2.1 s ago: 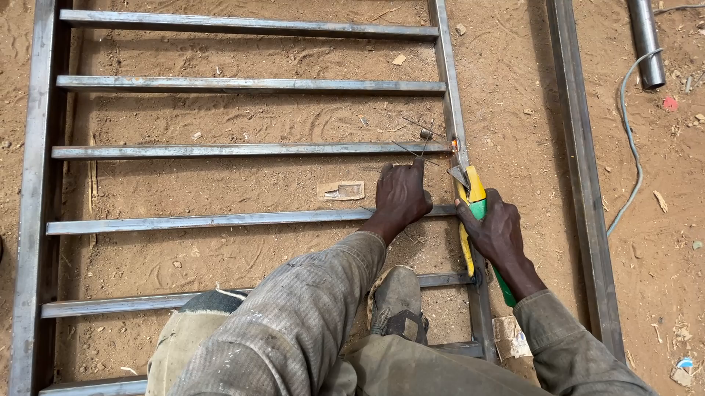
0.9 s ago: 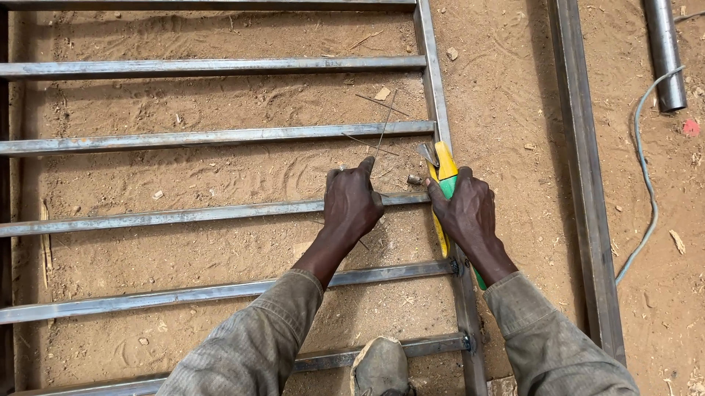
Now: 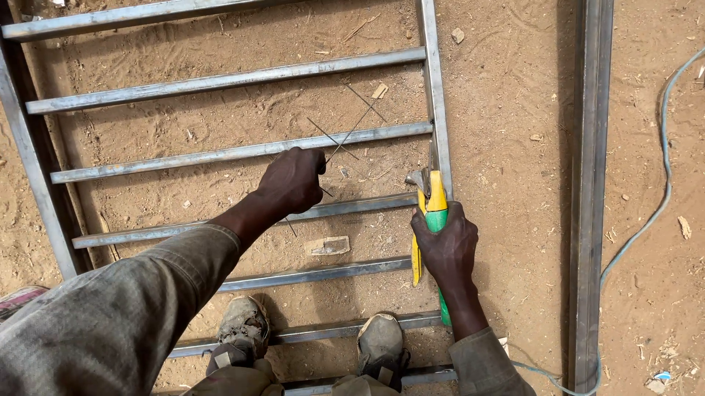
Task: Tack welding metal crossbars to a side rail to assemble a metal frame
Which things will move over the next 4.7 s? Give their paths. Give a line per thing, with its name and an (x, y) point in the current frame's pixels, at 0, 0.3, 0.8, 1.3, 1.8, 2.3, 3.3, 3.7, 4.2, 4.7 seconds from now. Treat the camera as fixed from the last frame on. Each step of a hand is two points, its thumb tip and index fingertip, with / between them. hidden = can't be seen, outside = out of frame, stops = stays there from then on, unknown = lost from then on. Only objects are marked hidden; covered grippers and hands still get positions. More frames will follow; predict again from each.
yellow and green electrode holder: (435, 220) (427, 220) (429, 230) (419, 219) (417, 206) (441, 226) (442, 195) (434, 194) (457, 197) (435, 206)
thin metal rod with wire cross pieces: (327, 161) (342, 167) (336, 146) (351, 171) (357, 166) (395, 150) (426, 192) (429, 194) (426, 224) (428, 209)
left hand: (314, 190)/(320, 173) (334, 194)/(337, 183) (324, 168)/(332, 161) (334, 191)/(334, 188) (346, 182)/(341, 182) (404, 181)/(391, 178) (423, 220)/(422, 208) (435, 222)/(429, 223) (437, 247)/(420, 243) (426, 217)/(419, 227)
right hand: (417, 212)/(442, 213) (405, 209)/(429, 219) (403, 220)/(427, 226) (397, 212)/(425, 209) (399, 203)/(426, 197) (417, 215)/(443, 215) (418, 190)/(445, 192) (410, 193)/(440, 190) (432, 188)/(454, 198) (409, 203)/(434, 201)

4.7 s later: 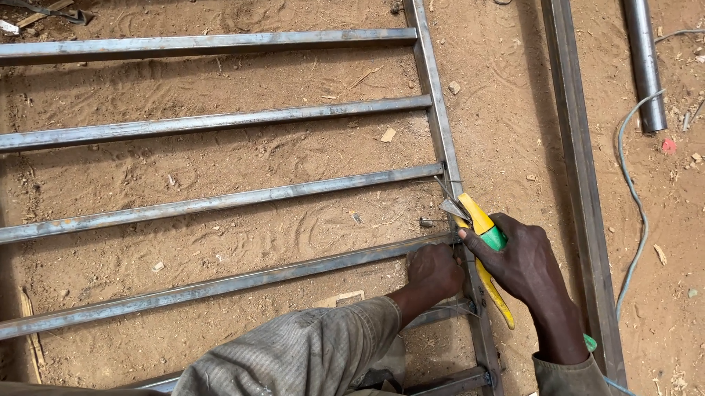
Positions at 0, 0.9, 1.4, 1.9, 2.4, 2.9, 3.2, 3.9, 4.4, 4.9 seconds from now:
yellow and green electrode holder: (490, 238) (473, 224) (472, 224) (471, 224) (472, 227) (472, 227) (472, 230) (530, 232) (492, 232) (480, 224)
left hand: (460, 256)/(450, 268) (461, 257)/(455, 266) (461, 261)/(459, 267) (461, 261)/(459, 265) (461, 258)/(459, 261) (458, 257)/(456, 261) (457, 258)/(455, 262) (470, 276)/(440, 250) (471, 278)/(401, 249) (473, 276)/(462, 254)
right hand: (463, 236)/(484, 233) (450, 218)/(480, 222) (451, 219)/(481, 220) (450, 218)/(479, 220) (453, 223)/(480, 220) (452, 223)/(481, 223) (451, 225)/(480, 224) (499, 221)/(528, 232) (465, 229)/(492, 234) (456, 221)/(484, 223)

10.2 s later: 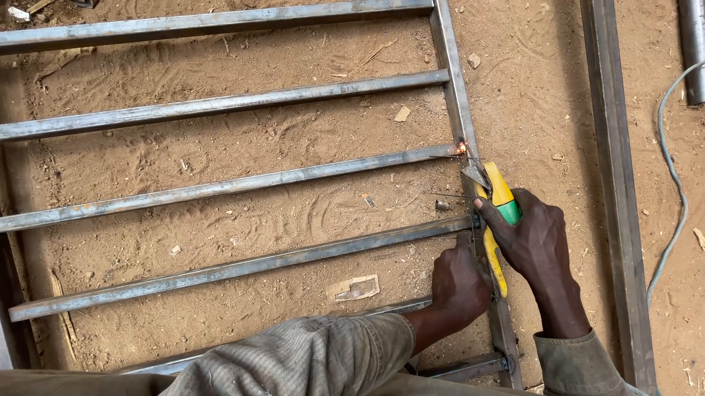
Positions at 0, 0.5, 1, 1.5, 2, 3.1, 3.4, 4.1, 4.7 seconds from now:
yellow and green electrode holder: (506, 212) (537, 215) (510, 220) (514, 225) (508, 240) (489, 228) (494, 241) (516, 242) (479, 225)
thin metal rod with wire cross pieces: (474, 235) (438, 200) (420, 181) (420, 170) (415, 168) (410, 177) (409, 176) (415, 178) (416, 180)
left hand: (479, 258)/(473, 254) (427, 227)/(430, 230) (413, 195)/(411, 199) (418, 188)/(418, 192) (406, 180)/(404, 183) (410, 189)/(406, 197) (411, 187)/(406, 194) (419, 188)/(413, 197) (420, 189)/(416, 199)
right hand: (477, 199)/(505, 209) (510, 201)/(523, 222) (490, 200)/(503, 218) (497, 200)/(503, 223) (500, 214)/(504, 232) (467, 209)/(487, 229) (509, 199)/(489, 217) (530, 198)/(494, 209) (457, 209)/(482, 219)

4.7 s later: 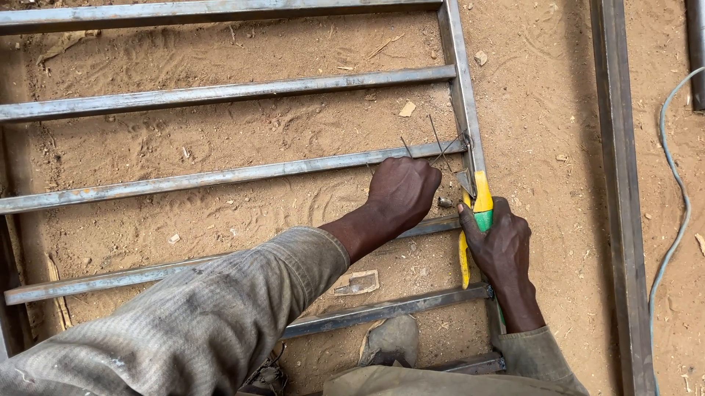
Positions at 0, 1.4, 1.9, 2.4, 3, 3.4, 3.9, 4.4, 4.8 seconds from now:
thin metal rod with wire cross pieces: (420, 172) (419, 170) (418, 167) (419, 168) (411, 166) (411, 166) (412, 165) (387, 111) (386, 113)
left hand: (424, 181)/(419, 191) (425, 177)/(419, 187) (423, 179)/(418, 187) (424, 176)/(420, 185) (414, 174)/(408, 181) (414, 176)/(410, 181) (417, 175)/(413, 178) (382, 106)/(379, 111) (384, 108)/(383, 112)
right hand: (460, 203)/(485, 214) (456, 206)/(487, 208) (450, 215)/(484, 208) (454, 205)/(482, 211) (470, 204)/(493, 212) (464, 207)/(490, 218) (462, 203)/(489, 207) stops

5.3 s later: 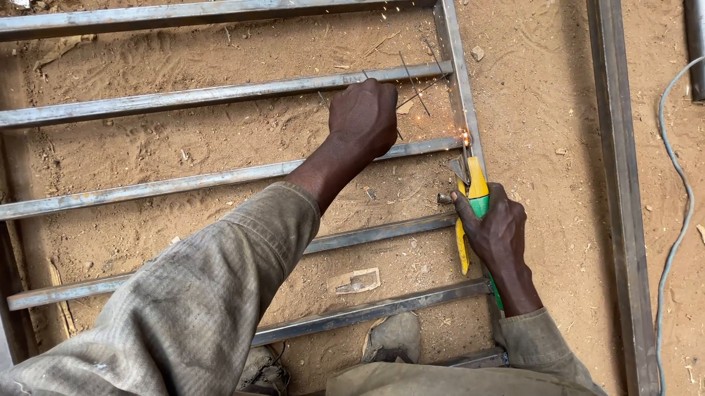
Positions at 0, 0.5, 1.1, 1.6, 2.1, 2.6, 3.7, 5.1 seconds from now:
yellow and green electrode holder: (477, 206) (477, 207) (475, 212) (477, 214) (475, 213) (473, 215) (490, 221) (487, 212)
thin metal rod with wire cross pieces: (386, 111) (389, 114) (391, 118) (391, 118) (393, 120) (397, 129) (400, 170) (405, 159)
left hand: (384, 108)/(382, 112) (387, 113)/(386, 114) (386, 117)/(385, 121) (387, 113)/(387, 115) (389, 123)/(387, 125) (392, 128)/(393, 132) (393, 161)/(396, 165) (403, 143)/(402, 151)
right hand: (456, 193)/(484, 192) (455, 191)/(485, 197) (452, 203)/(483, 199) (455, 201)/(479, 210) (454, 199)/(484, 202) (451, 205)/(481, 203) (466, 205)/(489, 217) (463, 199)/(488, 209)

